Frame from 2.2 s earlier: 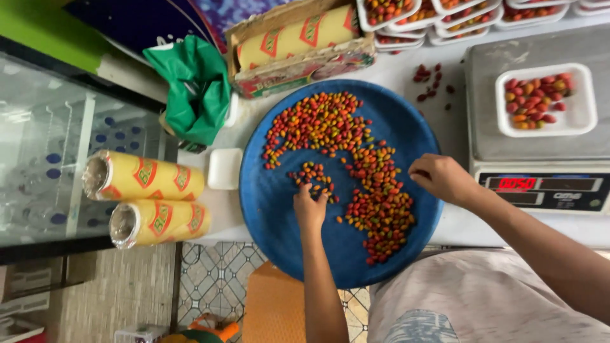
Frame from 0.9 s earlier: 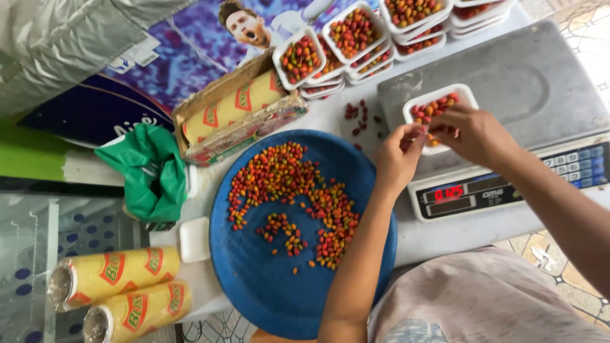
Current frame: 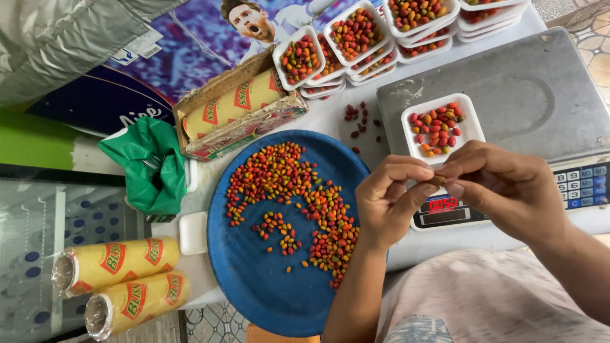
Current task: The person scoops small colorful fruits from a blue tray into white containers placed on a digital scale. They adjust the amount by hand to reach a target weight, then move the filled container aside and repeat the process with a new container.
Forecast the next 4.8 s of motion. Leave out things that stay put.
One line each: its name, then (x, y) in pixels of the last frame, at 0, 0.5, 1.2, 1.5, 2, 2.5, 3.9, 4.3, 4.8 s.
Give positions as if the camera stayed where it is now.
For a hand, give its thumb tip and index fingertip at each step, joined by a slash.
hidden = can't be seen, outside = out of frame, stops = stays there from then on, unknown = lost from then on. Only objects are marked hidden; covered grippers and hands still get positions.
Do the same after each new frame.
small greenish fruit: (437, 180) (436, 181) (426, 166) (429, 167) (424, 144) hidden hidden hidden hidden
left hand: (429, 188)/(424, 178) (429, 186)/(421, 180) (423, 174)/(419, 164) (424, 174)/(425, 164) (421, 146)/(419, 144) (427, 137)/(431, 126) (443, 154)/(440, 142) stops
right hand: (451, 190)/(443, 176) (451, 176)/(437, 174) (438, 167)/(445, 171) (439, 171)/(441, 165) (495, 123)/(499, 127) (501, 120)/(500, 123) (452, 149)/(449, 144) (455, 144)/(451, 146) (450, 147)/(448, 149)

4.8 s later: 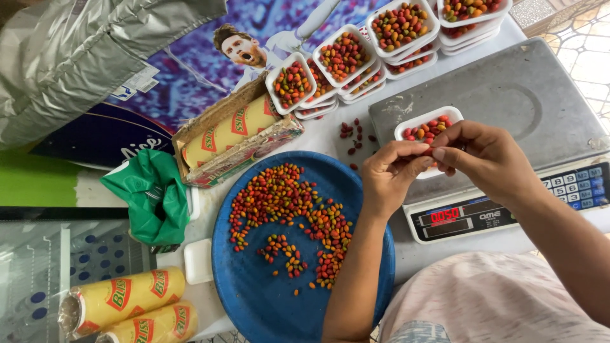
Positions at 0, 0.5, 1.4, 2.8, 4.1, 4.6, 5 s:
small red fruit: (428, 152) (428, 140) hidden hidden hidden hidden hidden
handful of small colorful fruits: hidden hidden hidden (366, 245) (365, 235) (416, 161) (433, 138)
handful of small colorful fruits: hidden hidden hidden (350, 252) (326, 243) (331, 240) (335, 234)
left hand: (430, 161)/(425, 150) (428, 147)/(426, 136) (370, 169)/(367, 154) (367, 259)/(347, 243) (318, 226)/(323, 231) (324, 222)/(330, 233) (330, 218)/(334, 229)
right hand: (436, 151)/(434, 153) (450, 131)/(444, 140) (448, 140)/(442, 137) (369, 263)/(359, 234) (356, 221)/(354, 228) (400, 158)/(398, 152) (428, 142)/(422, 131)

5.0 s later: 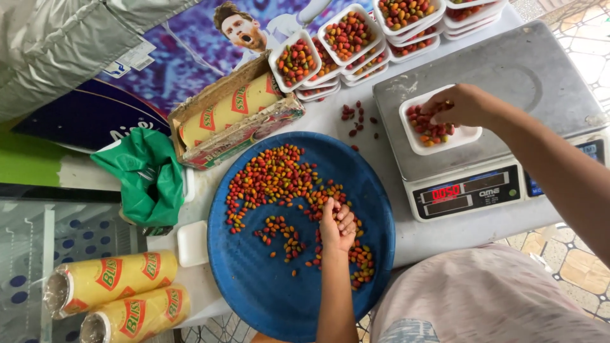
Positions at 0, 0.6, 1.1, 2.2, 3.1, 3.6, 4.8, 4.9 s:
handful of small colorful fruits: (337, 213) (339, 211) (339, 210) (335, 210) (378, 162) (424, 121) (351, 168) (351, 167)
left hand: (332, 198)/(337, 208) (332, 196)/(339, 206) (332, 195)/(338, 204) (328, 195)/(334, 204) (390, 148)/(389, 160) (443, 123)/(439, 118) (349, 147)/(355, 163) (349, 147)/(356, 160)
right hand: (433, 121)/(427, 110) (459, 110)/(440, 117) (450, 119)/(442, 127) (462, 110)/(459, 116) (466, 91)/(451, 96) (481, 98)/(467, 101) (435, 107)/(430, 98) (442, 103)/(437, 96)

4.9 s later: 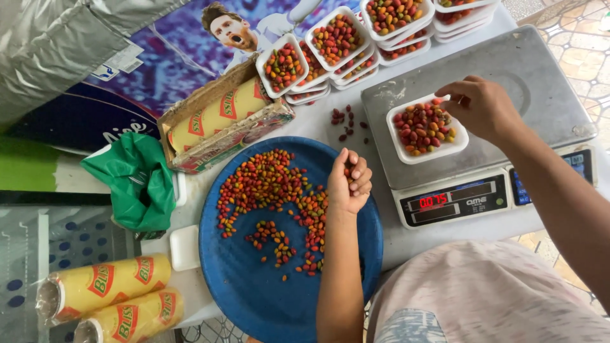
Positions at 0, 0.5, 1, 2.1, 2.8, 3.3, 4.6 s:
white foam container: (427, 129) (427, 129) (427, 129) (427, 129) (421, 124) (417, 117) (334, 35)
handful of small colorful fruits: (349, 171) (371, 164) (429, 122) (388, 140) (373, 171) hidden hidden
left hand: (347, 150)/(354, 163) (371, 149)/(376, 157) (450, 124)/(443, 109) (391, 123)/(399, 130) (373, 160)/(387, 156) (386, 150)/(388, 158) (324, 65)/(332, 81)
right hand: (443, 103)/(438, 95) (458, 99)/(449, 98) (474, 101)/(463, 102) (445, 113)/(442, 100) (451, 127)/(451, 128) (447, 121)/(446, 122) (464, 109)/(455, 104)

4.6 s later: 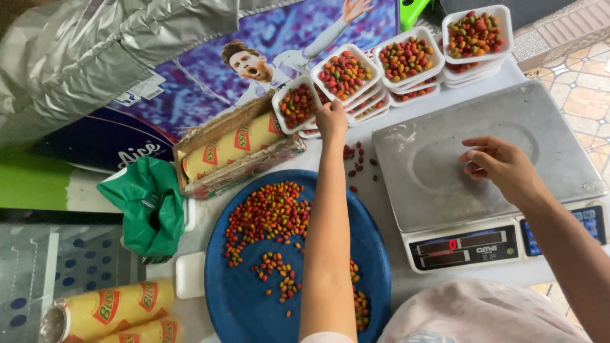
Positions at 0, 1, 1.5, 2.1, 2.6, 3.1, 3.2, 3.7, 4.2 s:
white foam container: (191, 275) (191, 275) (191, 275) (195, 265) (189, 264) (183, 267) (181, 257) (382, 178) (434, 169)
left hand: (334, 100)/(341, 116) (341, 143)/(352, 141) (326, 225)/(324, 221) (203, 276)/(200, 274) (195, 273)/(198, 273) (192, 279)/(194, 284) (190, 275)/(186, 273) (362, 184)/(355, 180) (412, 174)/(399, 168)
right hand: (472, 151)/(463, 145) (465, 151)/(454, 151) (384, 203)/(377, 203) (381, 224)/(375, 222) (383, 227)/(377, 224) (381, 225)/(375, 222) (387, 225)/(381, 223) (422, 192)/(418, 204) (471, 181)/(477, 165)

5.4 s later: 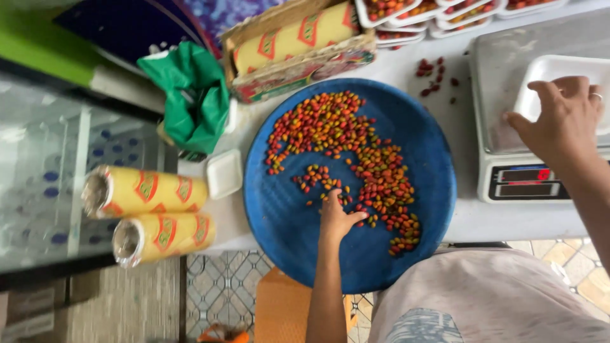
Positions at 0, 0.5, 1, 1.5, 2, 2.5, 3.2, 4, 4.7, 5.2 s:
handful of small colorful fruits: hidden hidden hidden (393, 171) (403, 159) (415, 158) (568, 75) (547, 90) stops
handful of small colorful fruits: hidden hidden hidden (376, 172) (372, 172) (368, 169) (388, 159) (405, 148) (477, 151) (505, 124)
left hand: (367, 212)/(340, 191) (363, 205)/(339, 187) (379, 169)/(359, 154) (383, 162)/(377, 160) (359, 155)/(369, 152) (354, 151)/(365, 155) (381, 140)/(391, 147) (395, 127)/(411, 137) (440, 130)/(486, 133) (383, 135)/(416, 135)
right hand: (507, 118)/(531, 86) (507, 115)/(517, 93) (379, 155)/(377, 138) (389, 164)/(379, 163) (414, 139)/(396, 137) (418, 137)/(401, 136) (582, 50)/(561, 53) (541, 97)/(535, 102) (478, 118)/(474, 132) (505, 99)/(498, 107)

